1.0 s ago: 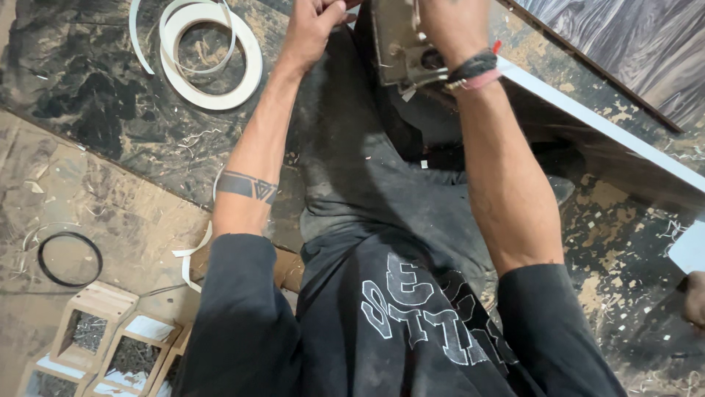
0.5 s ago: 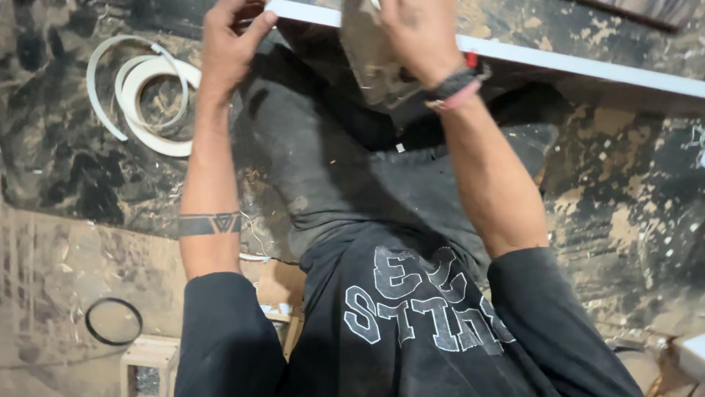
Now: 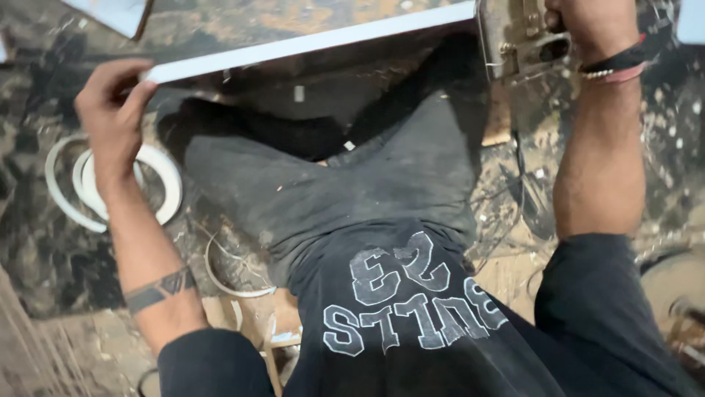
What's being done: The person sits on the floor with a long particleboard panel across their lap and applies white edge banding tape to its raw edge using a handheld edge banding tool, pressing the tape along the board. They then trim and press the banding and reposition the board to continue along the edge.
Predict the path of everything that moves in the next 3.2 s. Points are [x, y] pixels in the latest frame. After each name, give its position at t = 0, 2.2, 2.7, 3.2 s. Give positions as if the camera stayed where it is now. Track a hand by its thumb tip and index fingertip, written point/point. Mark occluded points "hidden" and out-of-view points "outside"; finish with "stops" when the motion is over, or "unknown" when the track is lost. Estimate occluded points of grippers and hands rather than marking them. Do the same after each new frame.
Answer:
metal clothes iron with black handle: [523, 39] [499, 115] stops
wood-grain panel with white banded edge: [352, 61] [389, 47] [382, 44] [385, 49]
left hand: [152, 87]/[144, 71] [351, 30]/outside unknown
right hand: outside/[554, 10] outside outside outside

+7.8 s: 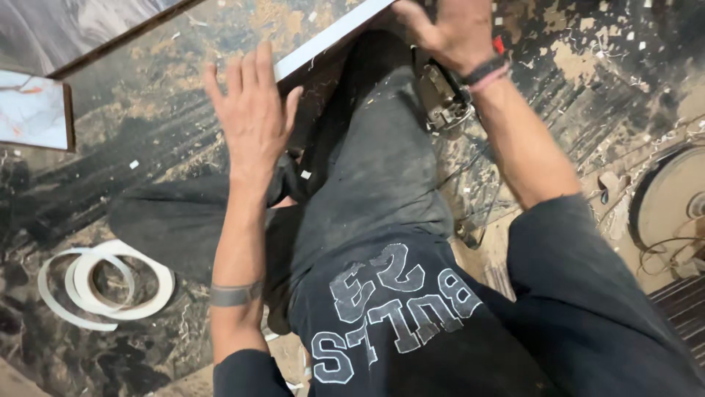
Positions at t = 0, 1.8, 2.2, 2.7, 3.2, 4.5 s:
metal clothes iron with black handle: [443, 97] [231, 112] [255, 90] [279, 66] [267, 76] [257, 98]
wood-grain panel with white banded edge: [347, 50] outside outside outside outside outside
left hand: [300, 89]/[262, 40] [224, 131]/[222, 155] [225, 124]/[227, 139] [236, 96]/[232, 115] [226, 92]/[222, 117] [219, 107]/[214, 128]
right hand: [423, 7]/outside [277, 0]/[286, 11] outside/[297, 23] outside/[301, 5] outside/[295, 6] outside/[286, 13]

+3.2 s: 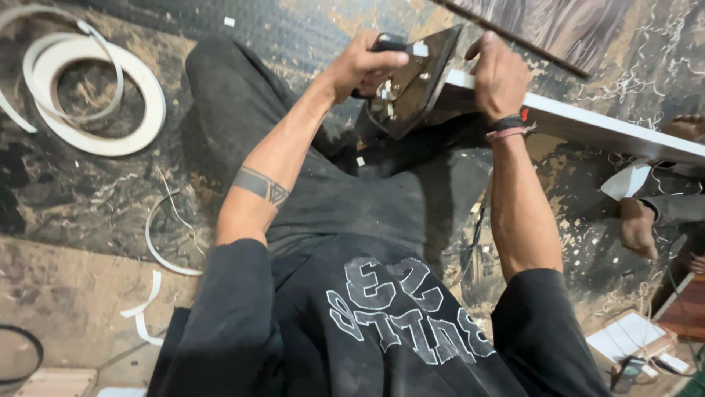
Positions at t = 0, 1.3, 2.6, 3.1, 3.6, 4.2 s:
metal clothes iron with black handle: [413, 77] [396, 83] [306, 36] stops
wood-grain panel with white banded edge: [589, 130] [648, 120] [595, 109] [609, 111] [625, 113] [614, 138]
left hand: [403, 61]/[373, 71] [381, 63]/[357, 71] unknown
right hand: [493, 34]/[469, 58] [474, 39]/[465, 56] [464, 51]/[462, 58] unknown

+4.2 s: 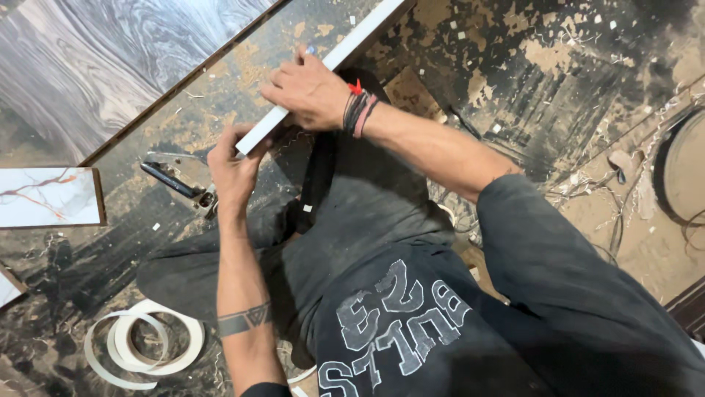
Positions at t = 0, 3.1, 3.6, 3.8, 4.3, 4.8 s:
metal clothes iron with black handle: [182, 180] [256, 170] [324, 142] [353, 130] [426, 99] [426, 102]
wood-grain panel with white banded edge: [336, 66] [490, 33] stops
left hand: [269, 141]/[256, 131] [235, 198]/[236, 189] [258, 201]/[256, 195] [261, 204]/[260, 198] [261, 204]/[261, 198] [231, 143]/[221, 125]
right hand: [292, 109]/[274, 92] [224, 156]/[229, 140] unknown

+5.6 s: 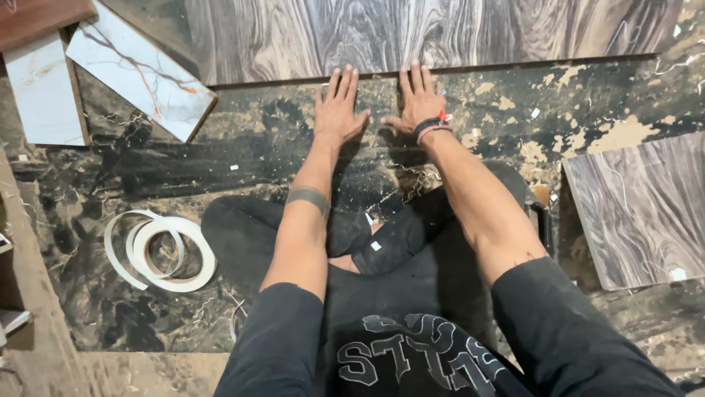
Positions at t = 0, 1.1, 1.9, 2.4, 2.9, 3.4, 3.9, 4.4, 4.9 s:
long wood-grain panel with raw edge: [424, 35] [391, 113] [376, 113] [378, 103] [410, 143] [422, 143] [377, 148] [364, 145] [370, 153]
roll of white edge banding tape: [173, 254] [173, 254] [173, 254] [173, 254] [173, 254] [173, 254] [173, 254] [184, 246] [210, 253]
loose curled strip of white edge banding: [143, 246] [143, 246] [143, 246] [143, 246] [143, 246] [143, 246] [143, 246] [143, 246] [186, 266]
left hand: [373, 109]/[358, 57] [344, 169]/[339, 112] [238, 143]/[214, 151] [256, 120]/[242, 130] [316, 183]/[295, 138] [356, 152]/[334, 140] unknown
right hand: [373, 119]/[399, 54] [420, 134]/[393, 97] unknown

